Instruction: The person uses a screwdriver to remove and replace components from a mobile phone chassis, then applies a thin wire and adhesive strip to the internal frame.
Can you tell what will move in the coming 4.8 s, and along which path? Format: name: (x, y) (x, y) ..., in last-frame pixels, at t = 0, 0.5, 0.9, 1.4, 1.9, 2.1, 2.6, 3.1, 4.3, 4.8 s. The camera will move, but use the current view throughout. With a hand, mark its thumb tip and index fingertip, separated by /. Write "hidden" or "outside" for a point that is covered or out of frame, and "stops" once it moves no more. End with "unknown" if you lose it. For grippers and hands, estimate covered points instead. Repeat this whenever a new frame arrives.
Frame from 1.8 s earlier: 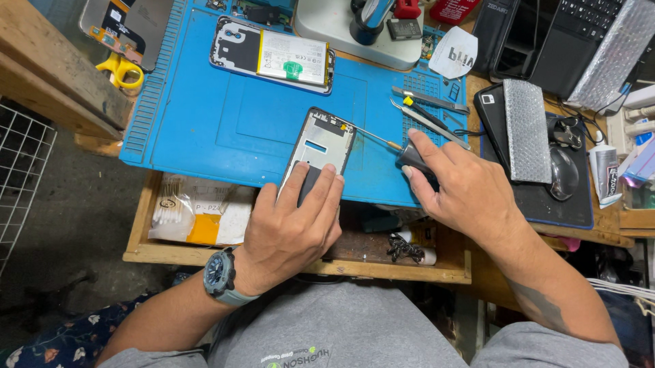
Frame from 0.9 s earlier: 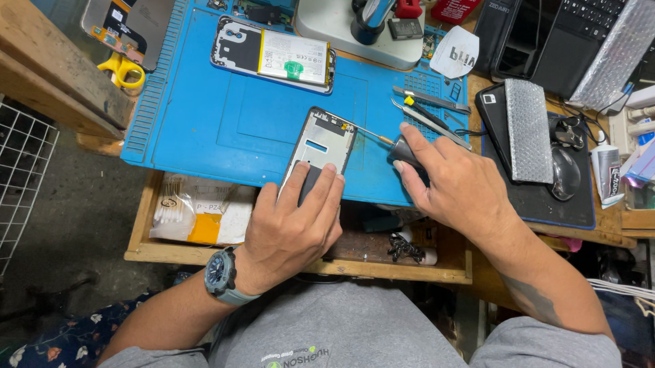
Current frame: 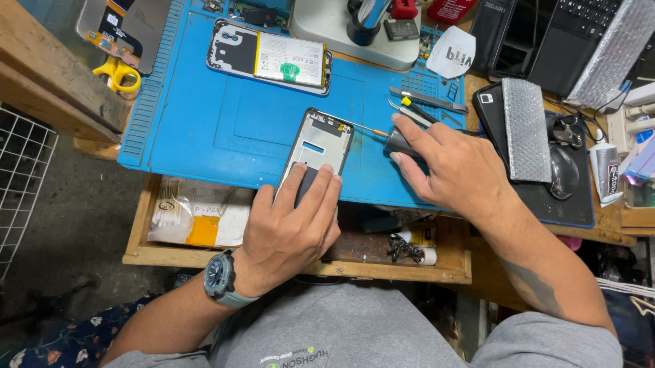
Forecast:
black and silver phone frame: (315, 159) (316, 158) (315, 157) (316, 158) (316, 159) (316, 159) (315, 159) (315, 157) (331, 153) (321, 148)
black electric screwdriver with thin shaft: (398, 143) (428, 164) (429, 159) (430, 160) (428, 161) (423, 158) (407, 147) (396, 134) (457, 165) (458, 175)
left hand: (330, 208)/(332, 176) (332, 206)/(334, 175) (332, 207)/(334, 173) (332, 207)/(335, 172) (331, 205)/(334, 172) (331, 207)/(334, 172) (331, 206)/(331, 172) (329, 205)/(330, 172) (295, 173)/(334, 132) (361, 224)/(365, 173)
right hand: (396, 160)/(396, 116) (425, 180)/(430, 138) (429, 175)/(430, 133) (429, 176)/(433, 134) (426, 176)/(430, 137) (422, 173)/(427, 135) (405, 161)/(406, 120) (395, 149)/(396, 106) (450, 179)/(461, 145) (459, 189)/(463, 157)

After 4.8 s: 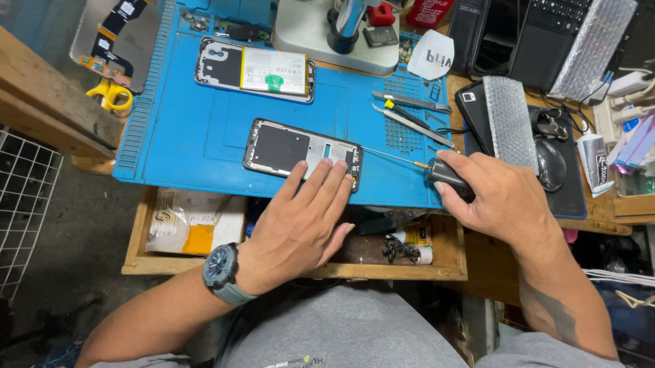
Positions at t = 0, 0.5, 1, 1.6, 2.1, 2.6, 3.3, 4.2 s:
black electric screwdriver with thin shaft: (439, 173) (425, 162) (403, 155) (386, 148) (379, 140) (372, 134) (377, 140) (344, 125)
left hand: (347, 226)/(347, 176) (337, 228)/(345, 175) (335, 230)/(342, 177) (334, 226)/(341, 177) stops
right hand: (441, 186)/(442, 154) (428, 175)/(429, 142) (404, 170)/(407, 135) (388, 163)/(389, 127) (384, 154)/(381, 118) (376, 148)/(373, 114) (384, 153)/(379, 119) (349, 138)/(342, 108)

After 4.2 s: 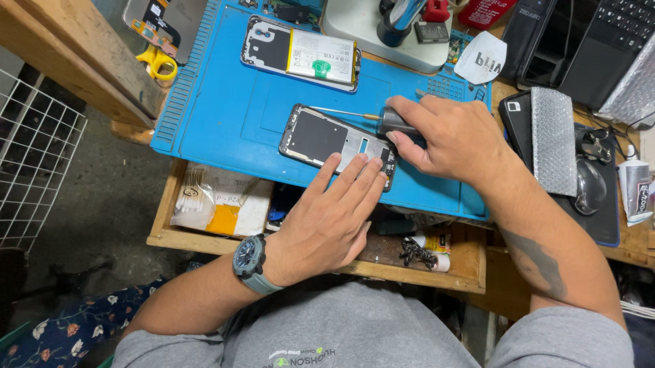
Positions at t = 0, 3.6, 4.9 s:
black and silver phone frame: (338, 146) (355, 142) (436, 85)
left hand: (363, 226)/(380, 175) (319, 226)/(310, 188) (459, 92)/outside

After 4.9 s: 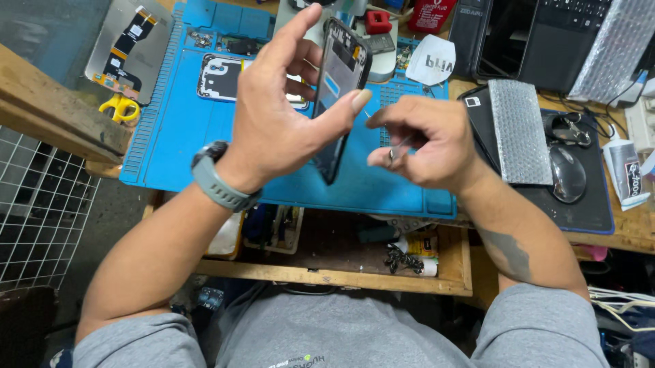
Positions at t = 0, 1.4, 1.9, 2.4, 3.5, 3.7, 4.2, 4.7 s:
black and silver phone frame: (340, 100) (320, 152) (355, 150) (358, 152) (349, 152) stops
flat metal craft knife: hidden (405, 115) (405, 91) (368, 90) hidden hidden hidden hidden
black tweezers with yellow tip cap: (389, 112) (389, 112) (396, 83) hidden (398, 86) stops
left hand: (360, 103)/(318, 14) (315, 188)/(297, 125) (359, 184)/(323, 139) (311, 195)/(290, 124) (309, 191)/(298, 168) stops
right hand: (370, 156)/(383, 127) (404, 136)/(412, 116) (405, 101)/(409, 80) (376, 97)/(362, 83) (310, 138)/(313, 134) (311, 139)/(314, 135) (311, 143)/(313, 138) (312, 145)/(314, 138)

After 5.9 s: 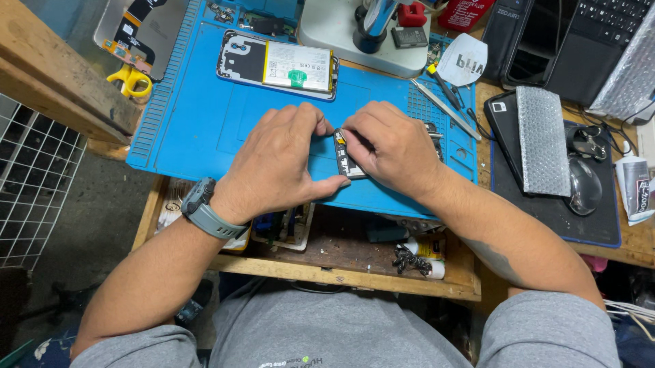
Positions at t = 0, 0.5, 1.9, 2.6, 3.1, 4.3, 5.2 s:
left hand: (342, 182)/(320, 130) (341, 181)/(319, 128) (334, 176)/(319, 126) stops
right hand: (344, 138)/(350, 130) (345, 137)/(349, 128) (345, 134)/(351, 127) (342, 138)/(346, 130) (351, 156)/(352, 146) (351, 173)/(343, 161) (342, 131)/(345, 122)

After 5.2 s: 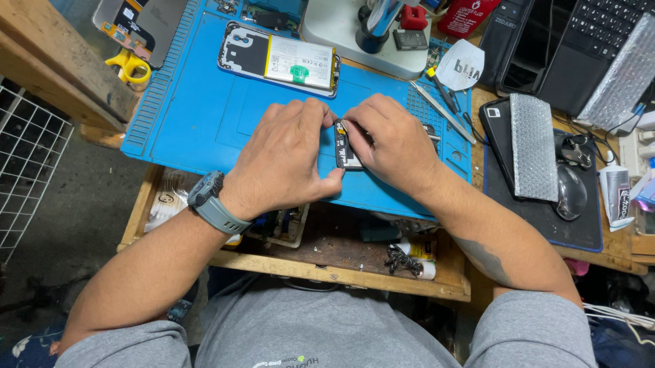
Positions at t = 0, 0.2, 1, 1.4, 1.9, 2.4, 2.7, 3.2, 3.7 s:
black and silver phone frame: (387, 145) (387, 146) (392, 143) (397, 157) (381, 171) (377, 167) stops
left hand: (336, 170)/(327, 121) (337, 170)/(329, 121) (339, 170)/(336, 122) (340, 159)/(338, 109) (378, 237)/(349, 143) (380, 231)/(346, 145) (374, 235)/(342, 145) stops
right hand: (347, 129)/(350, 120) (346, 132)/(349, 124) (385, 174)/(386, 125) (377, 173)/(410, 134) (391, 108)/(410, 93) (375, 107)/(369, 86) (360, 116)/(363, 109) (356, 118)/(359, 113) (356, 120)/(358, 114)

